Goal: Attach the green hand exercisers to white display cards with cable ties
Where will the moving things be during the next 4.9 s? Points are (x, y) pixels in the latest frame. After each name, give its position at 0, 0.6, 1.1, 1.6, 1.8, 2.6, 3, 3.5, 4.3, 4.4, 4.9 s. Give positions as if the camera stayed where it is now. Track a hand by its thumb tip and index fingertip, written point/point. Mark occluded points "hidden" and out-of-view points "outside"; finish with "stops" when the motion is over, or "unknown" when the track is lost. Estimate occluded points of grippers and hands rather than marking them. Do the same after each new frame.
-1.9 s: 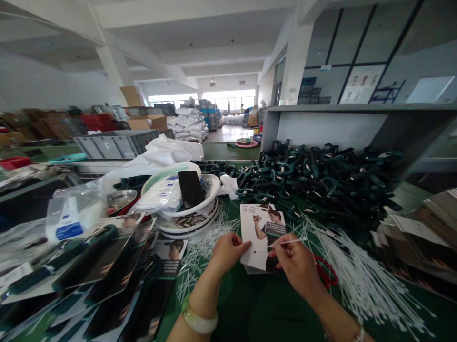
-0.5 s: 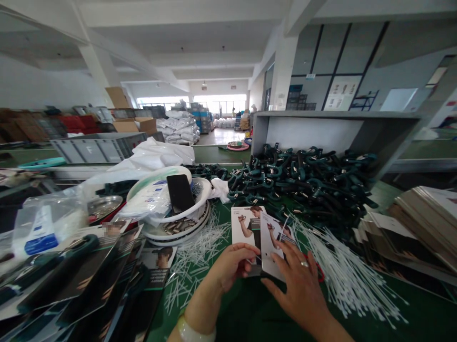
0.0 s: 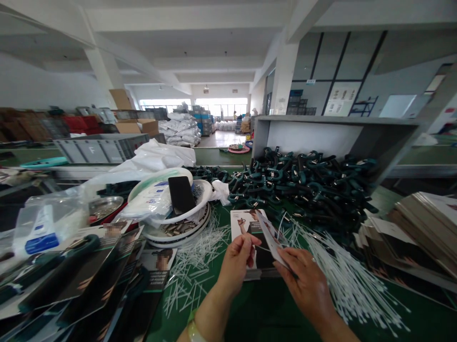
white and black printed display card: (273, 244) (268, 246) (269, 245) (264, 239) (265, 230) (261, 232) (264, 236) (261, 244) stops
green hand exerciser: hidden hidden hidden hidden hidden (317, 206) (263, 211) (257, 231) stops
white cable tie: (260, 248) (274, 260) (272, 248) (255, 251) (241, 240) (256, 251) (256, 251) (257, 242) (258, 231) stops
left hand: (254, 238)/(260, 244) (275, 249)/(275, 259) (272, 247)/(270, 256) (255, 246)/(253, 251) (238, 236)/(236, 237) (247, 254)/(244, 243) (251, 257)/(248, 244) (243, 231)/(240, 223) (257, 230)/(260, 229) stops
right hand: (279, 263)/(276, 250) (282, 264)/(278, 252) (281, 267)/(277, 254) (254, 268)/(253, 257) (249, 262)/(253, 248) (313, 207)/(311, 203) (260, 215)/(263, 213) (273, 237)/(265, 231) (261, 232)/(261, 236) stops

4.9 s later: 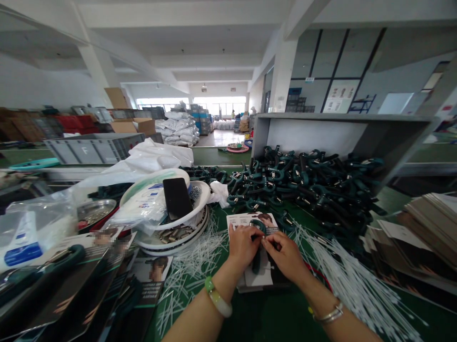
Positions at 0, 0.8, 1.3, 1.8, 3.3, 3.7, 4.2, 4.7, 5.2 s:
white cable tie: (261, 237) (260, 238) (261, 238) (260, 239) (262, 228) (266, 228) (263, 237) (263, 245) (271, 270)
left hand: (259, 237)/(264, 236) (259, 237)/(264, 237) (259, 238)/(264, 237) (259, 238)/(264, 237) (257, 239)/(255, 227) (253, 243)/(253, 229) (257, 242)/(256, 241) (257, 245)/(258, 245) (261, 250)/(261, 249)
right hand: (264, 239)/(264, 246) (263, 239)/(265, 247) (264, 239)/(265, 247) (263, 240)/(265, 248) (260, 233)/(257, 236) (266, 231)/(264, 236) (265, 236)/(261, 238) (270, 251)/(263, 247) (271, 256)/(267, 241)

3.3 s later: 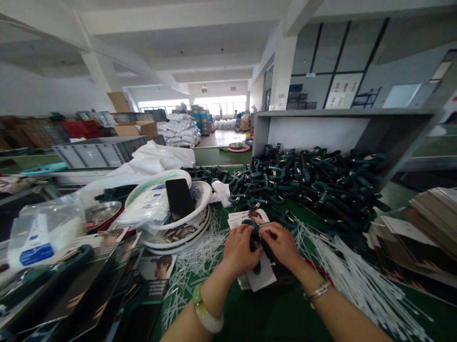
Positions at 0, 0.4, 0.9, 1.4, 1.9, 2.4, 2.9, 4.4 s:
green hand exerciser: (256, 237) (255, 236) (257, 235) (259, 235) (264, 237) (269, 240) (269, 242) (266, 242)
white cable tie: (263, 226) (267, 226) (264, 235) (264, 243) (272, 268) (272, 268) (272, 268) (257, 263)
left hand: (259, 237)/(256, 226) (255, 241)/(254, 227) (259, 241)/(257, 239) (258, 243)/(259, 244) (263, 248)/(262, 247) (266, 250)/(267, 249) (266, 247)/(266, 245) (262, 251)/(265, 249)
right hand: (261, 231)/(259, 234) (267, 229)/(265, 234) (266, 234)/(263, 236) (271, 249)/(265, 245) (272, 254)/(268, 239) (277, 261)/(274, 247) (328, 280)/(319, 274) (334, 288)/(320, 265)

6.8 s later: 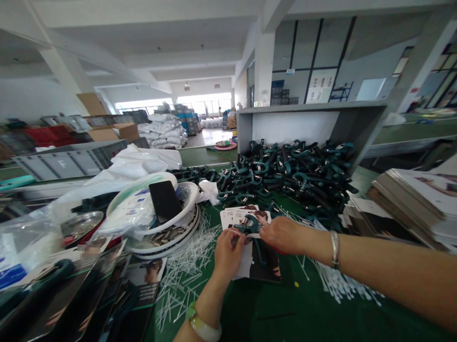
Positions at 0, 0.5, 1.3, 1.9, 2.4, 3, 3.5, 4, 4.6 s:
green hand exerciser: (253, 231) (254, 232) (258, 234) (256, 237) (256, 236) (254, 235) (224, 219) (222, 226) (217, 230)
red-handled scissors: (258, 236) (256, 238) (280, 242) (320, 246) (314, 238) stops
white cable tie: hidden hidden hidden hidden hidden (305, 271) (267, 271) (265, 266) (267, 270)
left hand: (242, 235)/(242, 239) (244, 236)/(245, 237) (246, 237)/(248, 238) (180, 235)/(181, 231) (244, 251)/(242, 249) (247, 248)/(242, 250) (221, 226)/(221, 232) (216, 232)/(214, 230) (251, 244)/(241, 241)
right hand: (270, 235)/(268, 238) (267, 237)/(267, 240) (283, 238)/(277, 234) (319, 244)/(312, 238) (300, 257)/(301, 254) (302, 268)/(303, 270) (270, 274)/(277, 279) (267, 270)/(272, 276) (269, 274)/(273, 279)

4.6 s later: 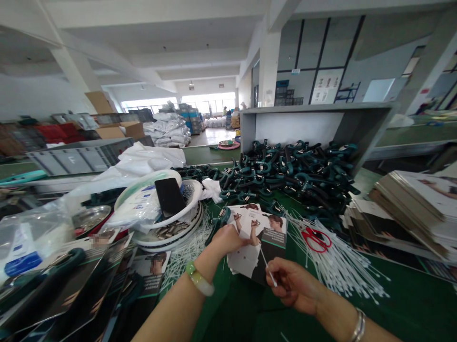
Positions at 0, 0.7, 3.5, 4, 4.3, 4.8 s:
white cable tie: (267, 265) (277, 255) hidden (248, 259) stops
left hand: (252, 241)/(242, 238) (258, 242)/(253, 228) (239, 251)/(243, 242) (253, 251)/(253, 241) (248, 239)/(244, 226) (219, 231)/(209, 227)
right hand: (268, 269)/(272, 274) (287, 266)/(284, 265) unknown

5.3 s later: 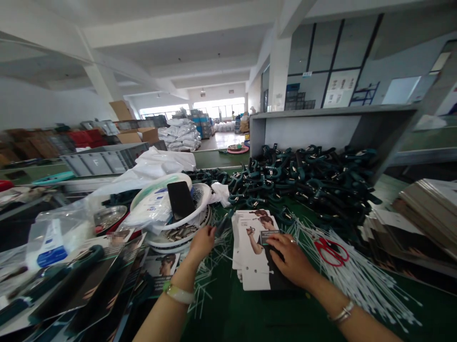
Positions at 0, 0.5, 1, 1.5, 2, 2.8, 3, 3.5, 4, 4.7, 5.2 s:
white and black printed display card: (265, 254) (265, 254) (265, 254) (265, 254) (259, 265) (260, 266) (260, 266) (260, 266) (259, 254) stops
green hand exerciser: (222, 226) (260, 240) (259, 247) (251, 250) (251, 254) (253, 258) (253, 258) (253, 258) (256, 239) (257, 241) (257, 244)
white cable tie: (256, 271) hidden hidden hidden hidden (254, 241) (254, 241) (252, 242) (253, 241) (255, 239) hidden
left hand: (214, 228)/(215, 231) (250, 238)/(249, 238) (256, 260)/(255, 251) (252, 268)/(251, 257) (250, 247)/(246, 239) (257, 239)/(262, 241) (257, 241)/(261, 241) (257, 243)/(260, 243) (252, 232)/(256, 234) (259, 239)/(254, 237) (246, 233)/(241, 223)
right hand: (274, 249)/(265, 242) (271, 250)/(264, 243) (273, 254)/(264, 250) (260, 259)/(256, 254) (258, 244)/(257, 248) (259, 241)/(260, 249) (259, 242)/(260, 251) (258, 245)/(260, 251) (255, 235)/(252, 235) (263, 243)/(260, 247) (272, 268)/(264, 263)

